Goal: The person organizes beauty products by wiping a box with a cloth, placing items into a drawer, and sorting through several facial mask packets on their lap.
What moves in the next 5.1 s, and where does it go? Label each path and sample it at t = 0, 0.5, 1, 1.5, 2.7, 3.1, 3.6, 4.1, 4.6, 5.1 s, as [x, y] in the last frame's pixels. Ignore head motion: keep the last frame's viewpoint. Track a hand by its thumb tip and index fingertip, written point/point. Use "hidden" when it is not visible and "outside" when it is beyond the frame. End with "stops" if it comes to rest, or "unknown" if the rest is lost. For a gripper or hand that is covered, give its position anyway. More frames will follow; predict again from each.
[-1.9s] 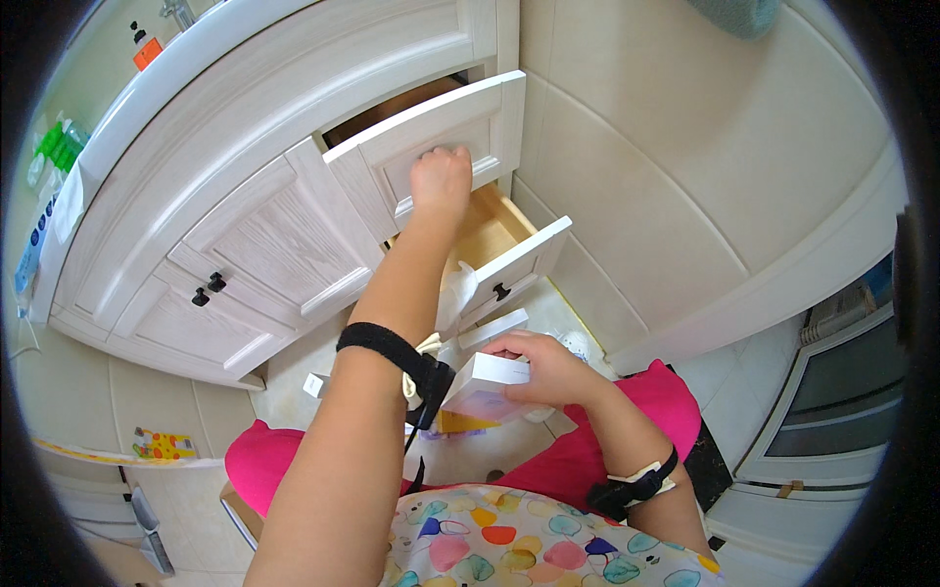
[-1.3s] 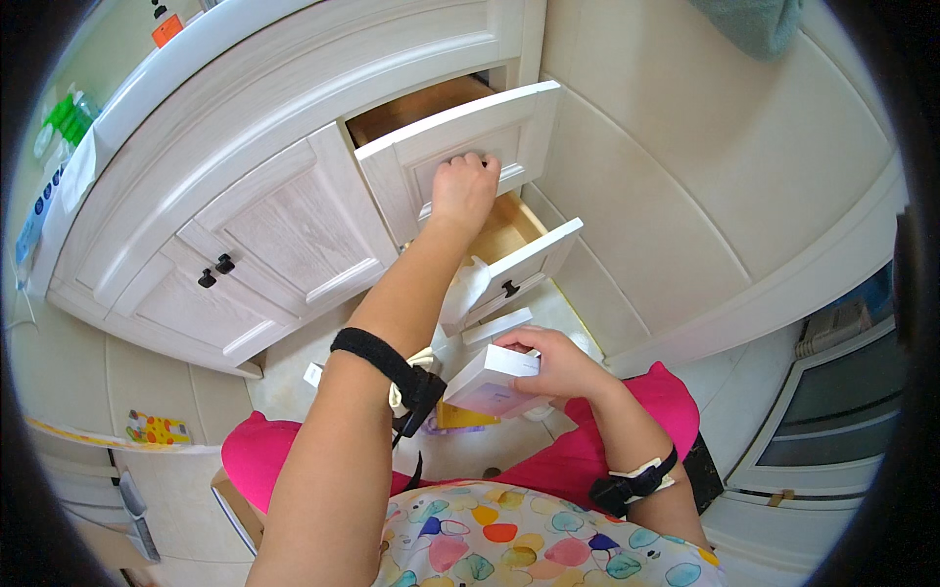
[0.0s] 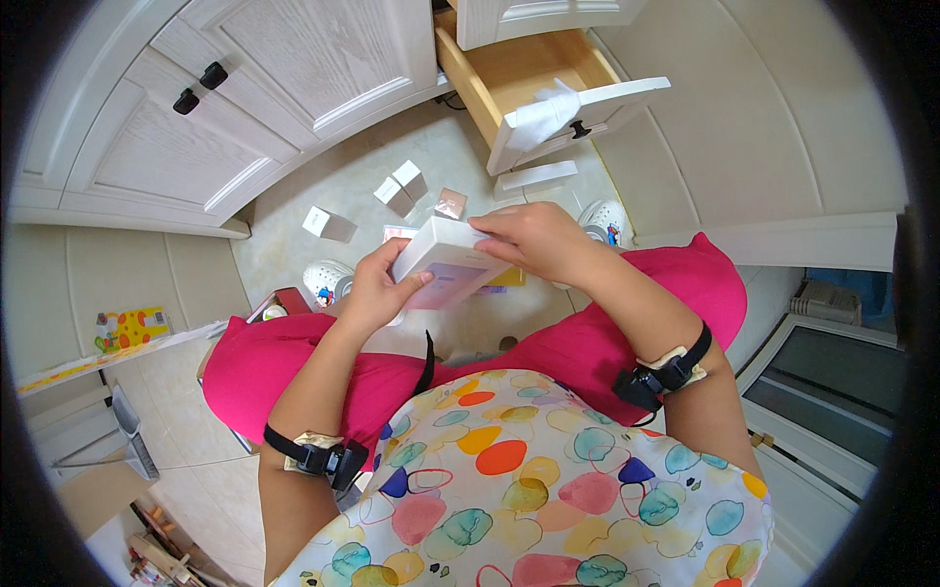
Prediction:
white box with pastel picture: [448, 264] [470, 283] [490, 273] [550, 198] [523, 190] [491, 166] stops
mustard yellow box and lavender pack: [505, 279] [505, 279] [505, 279] [505, 279] [505, 279] [505, 279] [474, 269] [477, 273] [473, 279] [445, 309]
cream box with orange end: hidden [416, 249] [416, 249] [413, 251] [420, 258] [423, 265] [420, 259] [405, 266] stops
left hand: [430, 278]/[424, 251] [447, 303]/[442, 281] [462, 311]/[453, 288] [401, 254]/[381, 236] [396, 261]/[377, 251] [409, 272]/[390, 263] [418, 265]/[400, 256] [447, 304]/[430, 294] [438, 317]/[428, 308] [412, 345]/[404, 328]
right hand: [486, 249]/[480, 228] [501, 279]/[505, 267] [510, 302]/[501, 272] [577, 221]/[568, 204] [549, 208]/[547, 199] [492, 241]/[485, 219] [502, 274]/[494, 241] [494, 277]/[479, 252] [493, 285]/[477, 263] [464, 306]/[460, 297]

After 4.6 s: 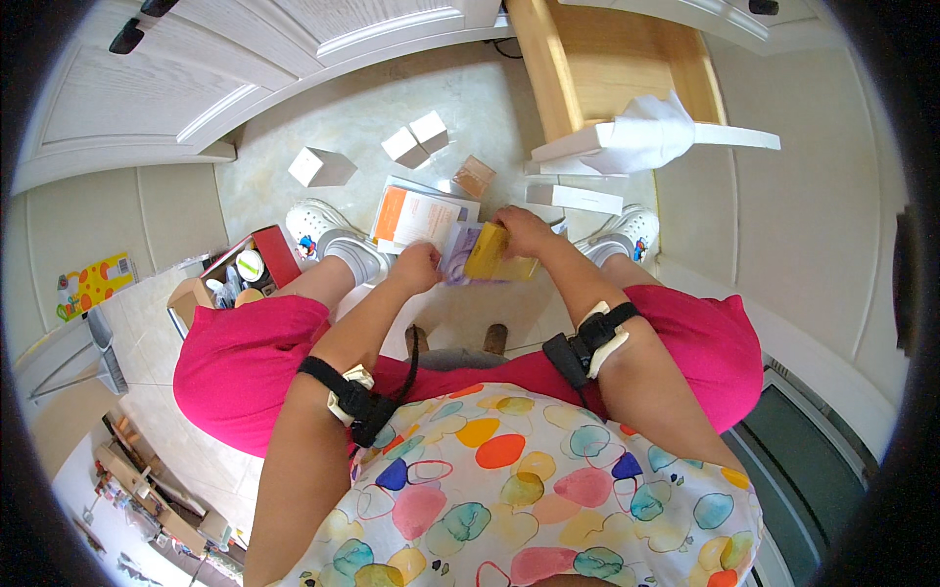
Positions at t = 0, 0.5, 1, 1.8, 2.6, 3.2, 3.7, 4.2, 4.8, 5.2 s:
white box with pastel picture: hidden [442, 242] [442, 242] [442, 242] [442, 242] [442, 242] [442, 242] [442, 242] [414, 228] [431, 239]
mustard yellow box and lavender pack: [491, 252] [454, 281] [450, 285] [456, 288] [475, 288] [491, 292] [488, 292] [480, 283] stops
cream box with orange end: [414, 219] [414, 219] [414, 219] [417, 219] [466, 270] [479, 278] [484, 272] [474, 265] stops
left hand: [442, 277]/[433, 265] [409, 304]/[403, 281] [397, 269]/[389, 253] [411, 225]/[432, 191] [461, 287]/[459, 263] [479, 292]/[479, 282] [486, 280]/[481, 264] [458, 260]/[456, 242] [396, 236]/[407, 190] [397, 239]/[402, 203]
right hand: [508, 254]/[496, 225] [473, 274]/[471, 263] [465, 278]/[460, 270] [489, 284]/[474, 267] [520, 276]/[511, 263] [526, 270]/[515, 262] [526, 270]/[500, 239] [523, 270]/[501, 245] [524, 262]/[499, 239] [522, 262]/[498, 240]

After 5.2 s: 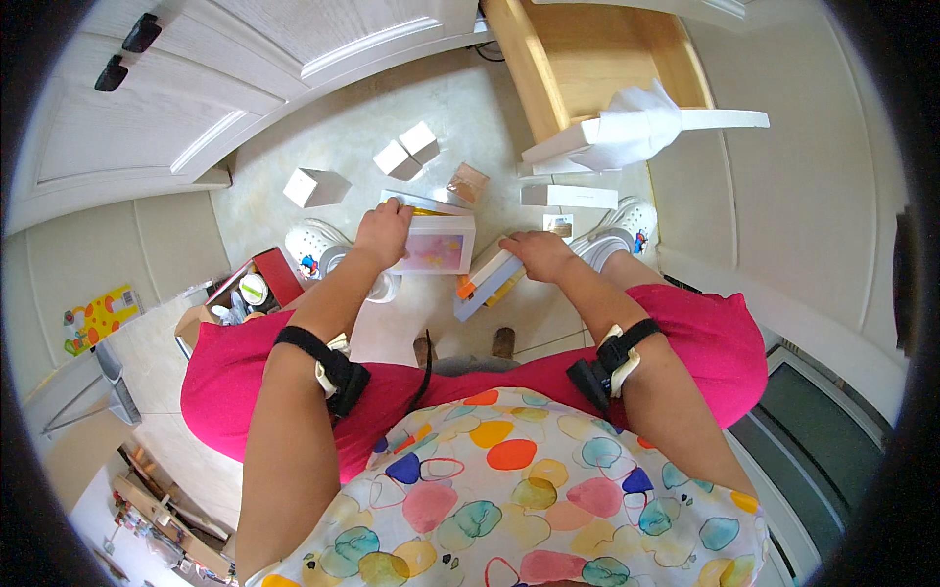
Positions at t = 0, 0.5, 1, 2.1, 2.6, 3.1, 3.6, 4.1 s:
white box with pastel picture: [433, 245] [458, 258] [470, 262] [487, 298] [492, 246] [502, 218] [520, 216] [534, 211]
bunch of yellow and gold mask packets: [426, 213] [426, 213] [426, 213] [426, 213] [426, 213] [426, 213] [426, 213] [426, 235]
left hand: [405, 252]/[407, 215] [403, 265]/[397, 238] [394, 253]/[389, 240] [413, 293]/[414, 251] [530, 253]/[531, 242] [537, 243]/[532, 230] [558, 248]/[569, 234] [389, 237]/[397, 197]
right hand: [530, 266]/[506, 246] [521, 255]/[511, 246] [513, 253]/[497, 237] [505, 255]/[497, 246] [492, 252]/[485, 236] [492, 256]/[483, 240] [496, 261]/[487, 245] [505, 271]/[492, 256]

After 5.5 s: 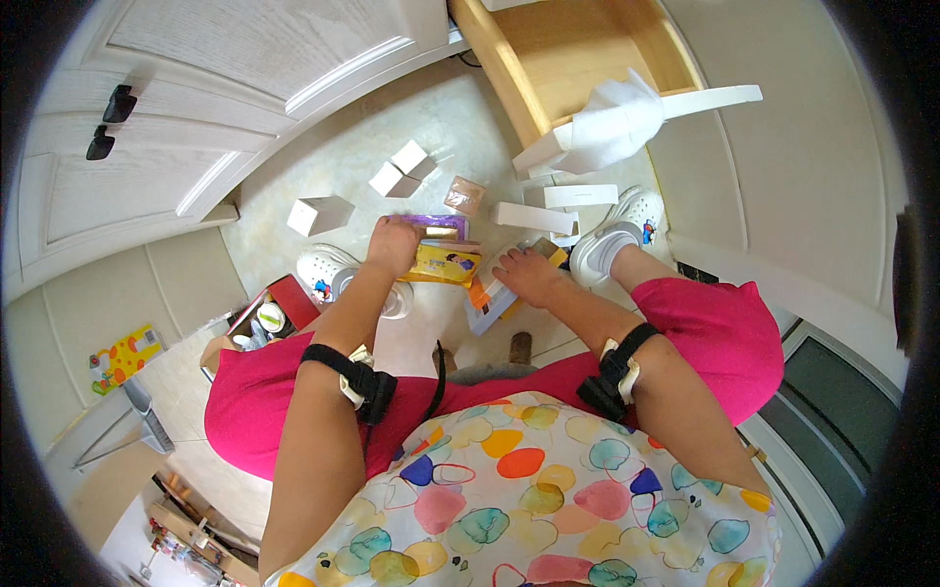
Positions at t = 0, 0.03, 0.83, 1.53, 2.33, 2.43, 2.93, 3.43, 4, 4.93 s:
mustard yellow box and lavender pack: [499, 302] [499, 303] [495, 307] [479, 287] [484, 313] [484, 312] [489, 312] [487, 312] [486, 305] [507, 306]
cream box with orange end: [486, 286] [486, 287] [483, 291] [473, 272] [475, 298] [474, 297] [476, 296] [473, 296] hidden hidden
bunch of yellow and gold mask packets: [441, 263] [441, 263] [411, 275] [389, 272] stops
bunch of white and pink mask packets: [445, 245] [445, 245] [420, 258] [389, 245] [388, 237] stops
left hand: [412, 260]/[413, 237] [412, 261]/[413, 241] [370, 284]/[366, 270] [358, 296]/[343, 278] stops
right hand: [518, 285]/[505, 274] [518, 285]/[505, 274] [503, 285]/[495, 276] [501, 283]/[491, 265] [509, 302]/[490, 286] [511, 302]/[487, 285] [523, 310]/[480, 279] [521, 306]/[476, 280] [517, 319]/[498, 290] [515, 292]/[504, 277]

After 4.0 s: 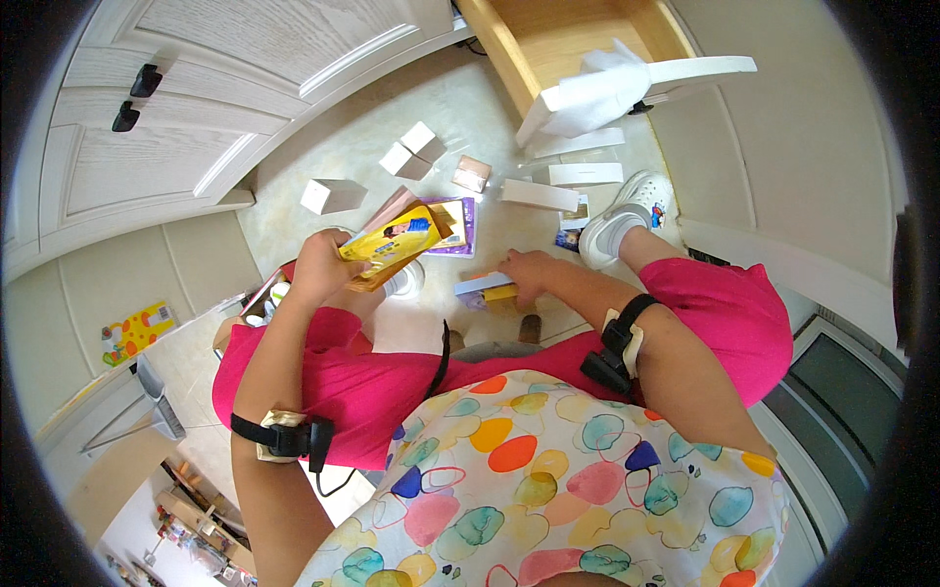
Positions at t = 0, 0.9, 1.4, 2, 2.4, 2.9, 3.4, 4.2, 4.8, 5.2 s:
mustard yellow box and lavender pack: [492, 288] [514, 291] stops
bunch of yellow and gold mask packets: [394, 244] [395, 242] [406, 242] [456, 298] [492, 291] [489, 223] [428, 255] [485, 269] [494, 261] [494, 243]
bunch of white and pink mask packets: [389, 210] [390, 210] [391, 185] [368, 308] [418, 211] [376, 95] [435, 110] [549, 150] [565, 158] [572, 158]
left hand: [363, 269]/[351, 251] [366, 271]/[354, 255] [376, 273]/[373, 251] [417, 298]/[420, 259] [443, 257]/[443, 195] [373, 299]/[423, 209] [410, 204]/[401, 161] [453, 239]/[451, 194] [452, 224]/[454, 187] [445, 215]/[451, 200]
right hand: [523, 302]/[505, 274] [522, 277]/[512, 263] [468, 274]/[450, 214] [510, 266]/[491, 207] [541, 246]/[536, 199] [568, 213]/[573, 148] [472, 277]/[501, 208] [554, 218]/[534, 203] [546, 224]/[537, 198] [563, 212]/[548, 191]

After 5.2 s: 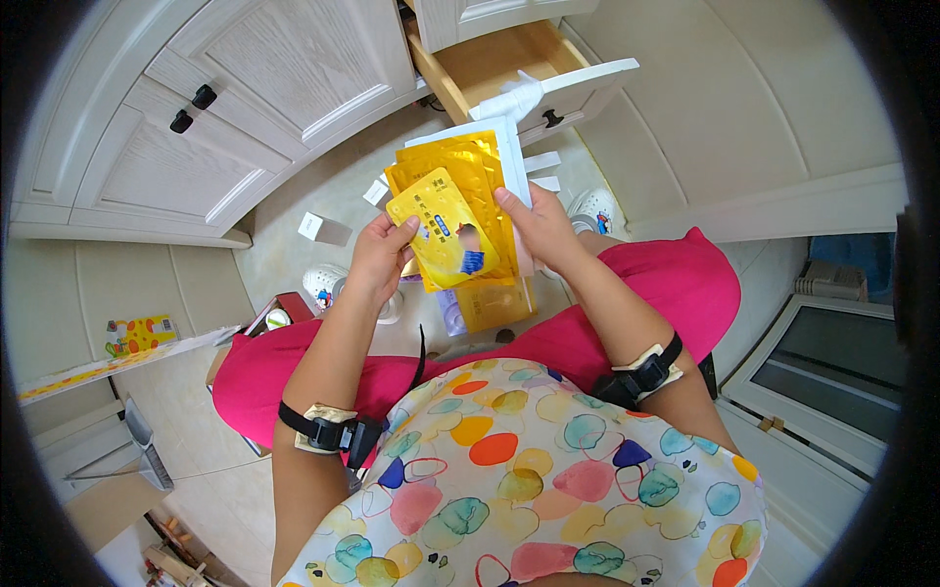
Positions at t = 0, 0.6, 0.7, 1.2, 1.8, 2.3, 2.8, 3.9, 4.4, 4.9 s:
bunch of yellow and gold mask packets: [448, 217] [445, 216] [443, 217] [425, 237] [481, 296] [493, 299] stops
bunch of white and pink mask packets: [502, 161] [504, 168] [504, 170] [489, 175] [525, 155] [532, 157] [516, 163] [469, 193] [469, 212] [494, 227]
left hand: [414, 218]/[419, 210] [404, 218]/[412, 204] [403, 220]/[411, 206] [392, 245]/[401, 227] [473, 288]/[477, 273] [481, 292]/[490, 269] [465, 246]/[467, 237] [417, 195]/[417, 189] [427, 208]/[430, 197] [423, 223]/[428, 224]
right hand: [498, 194]/[488, 187] [508, 185]/[493, 182] [510, 183]/[495, 182] [529, 169]/[508, 170] [576, 146]/[551, 145] [583, 149]/[557, 148] [566, 151]/[542, 150] [533, 176]/[501, 181] [494, 208]/[478, 205] [504, 231]/[502, 220]

